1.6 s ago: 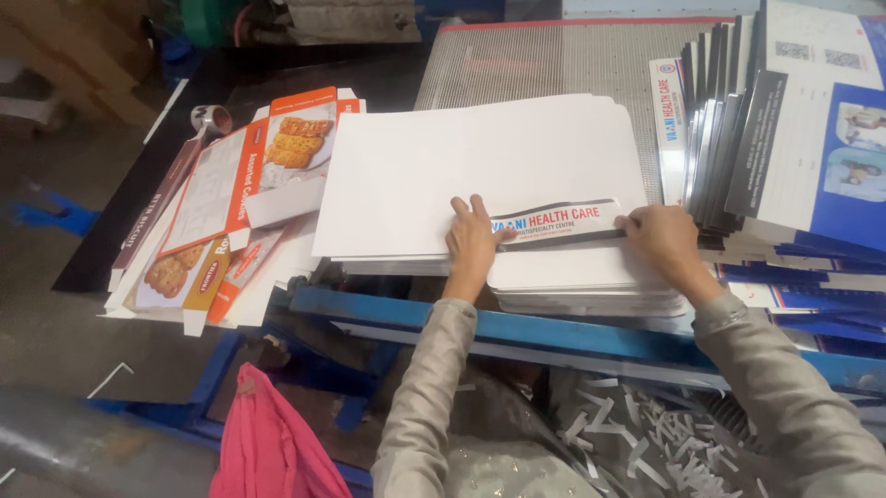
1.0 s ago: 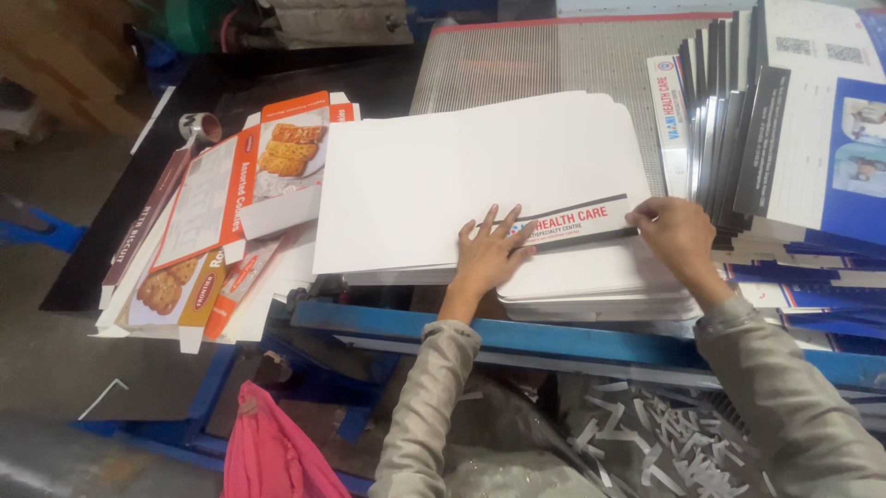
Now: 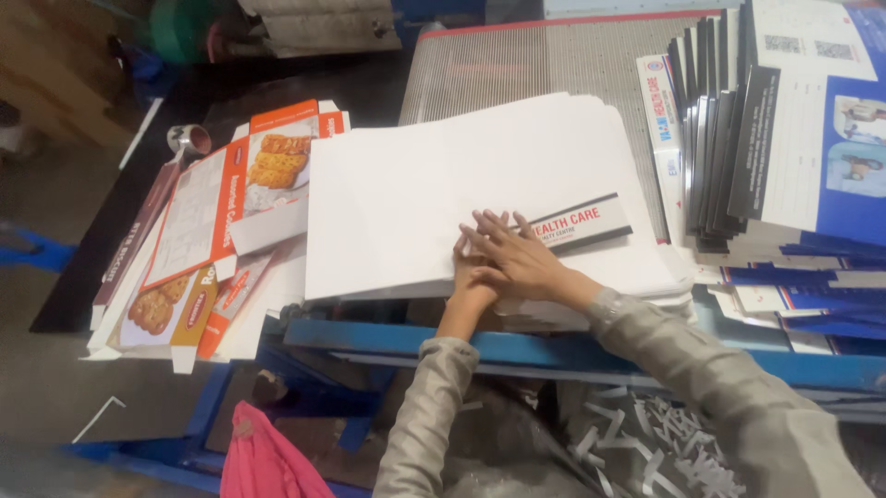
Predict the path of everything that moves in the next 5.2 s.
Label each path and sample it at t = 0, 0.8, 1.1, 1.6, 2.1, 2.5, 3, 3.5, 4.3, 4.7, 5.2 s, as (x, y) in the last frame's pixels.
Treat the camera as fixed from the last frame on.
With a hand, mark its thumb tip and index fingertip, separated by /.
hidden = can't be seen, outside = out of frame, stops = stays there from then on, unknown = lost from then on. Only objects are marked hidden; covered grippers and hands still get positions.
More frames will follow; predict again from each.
white and blue health care folder: (464, 198) (462, 196) (459, 197) (456, 193) (450, 196) (478, 193) (491, 215) (487, 212) (489, 151) (474, 127) (844, 114)
left hand: (530, 268)/(520, 226) (522, 260)/(522, 230) (523, 259)/(523, 229) (515, 273)/(516, 241) (554, 252)/(542, 217) (479, 263)/(464, 233) (535, 313)/(512, 270) (548, 339)/(542, 336) (284, 277)/(306, 240) (184, 189)/(218, 142) (451, 121)/(465, 74)
right hand: (477, 273)/(470, 225) (613, 200)/(628, 186) (605, 214)/(617, 197) (504, 244)/(507, 200) (535, 205)/(547, 172) (558, 287)/(569, 235) (585, 356)/(569, 320) (558, 335)/(552, 328) (550, 324)/(620, 268) (721, 220)/outside (875, 206)/outside

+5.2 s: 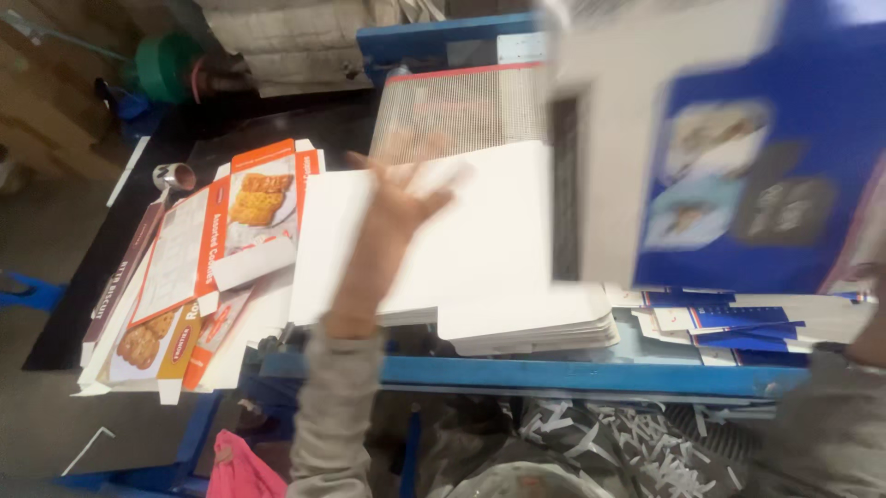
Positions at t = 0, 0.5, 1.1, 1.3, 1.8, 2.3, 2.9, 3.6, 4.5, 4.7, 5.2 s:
white and blue health care folder: (720, 159) (754, 163) stops
white and blue health care folder: (450, 242) (450, 242) (450, 242) (436, 228) (425, 228) (423, 229) (427, 227) (428, 226) (420, 228) (418, 229) (420, 217)
left hand: (384, 179)/(403, 134) (488, 331)/(463, 300) (514, 349)/(486, 295) (515, 348)/(486, 296) (544, 305)/(538, 294) (524, 302)/(524, 297) (520, 304)/(521, 297) (517, 306)/(519, 296) (513, 294)/(512, 290) (521, 296)/(517, 293) (460, 256)/(440, 245)
right hand: (762, 231)/(783, 218) (638, 271)/(653, 238) (610, 304)/(600, 256) (594, 321)/(574, 289) (545, 289)/(542, 283) (528, 299)/(526, 288) (527, 301)/(521, 286) (524, 303)/(519, 290) (559, 319)/(557, 302) (536, 300)/(539, 293) (562, 252)/(568, 253)

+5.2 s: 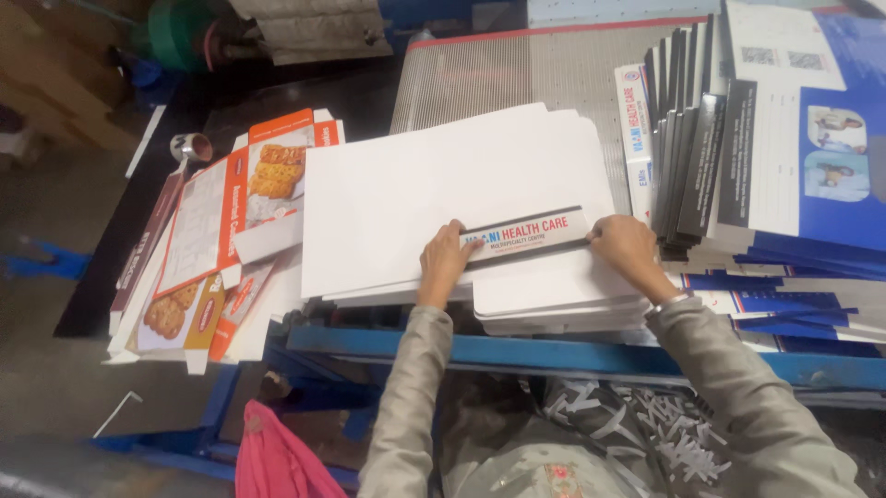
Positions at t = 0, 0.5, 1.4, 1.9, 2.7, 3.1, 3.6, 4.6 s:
white and blue health care folder: (443, 201) (444, 200) (443, 202) (439, 210) (437, 206) (456, 194) (456, 193) (496, 268)
left hand: (483, 241)/(462, 230) (481, 246)/(477, 220) (479, 245)/(481, 216) (519, 256)/(513, 232) (553, 267)/(519, 228) (574, 287)/(544, 243) (573, 286)/(545, 243) (399, 305)/(405, 283)
right hand: (589, 236)/(595, 238) (532, 236)/(519, 203) (584, 218)/(586, 210) (577, 211)/(578, 184) (530, 194)/(545, 155) (522, 203)/(526, 186) (523, 198)/(535, 178) (681, 342)/(717, 292)

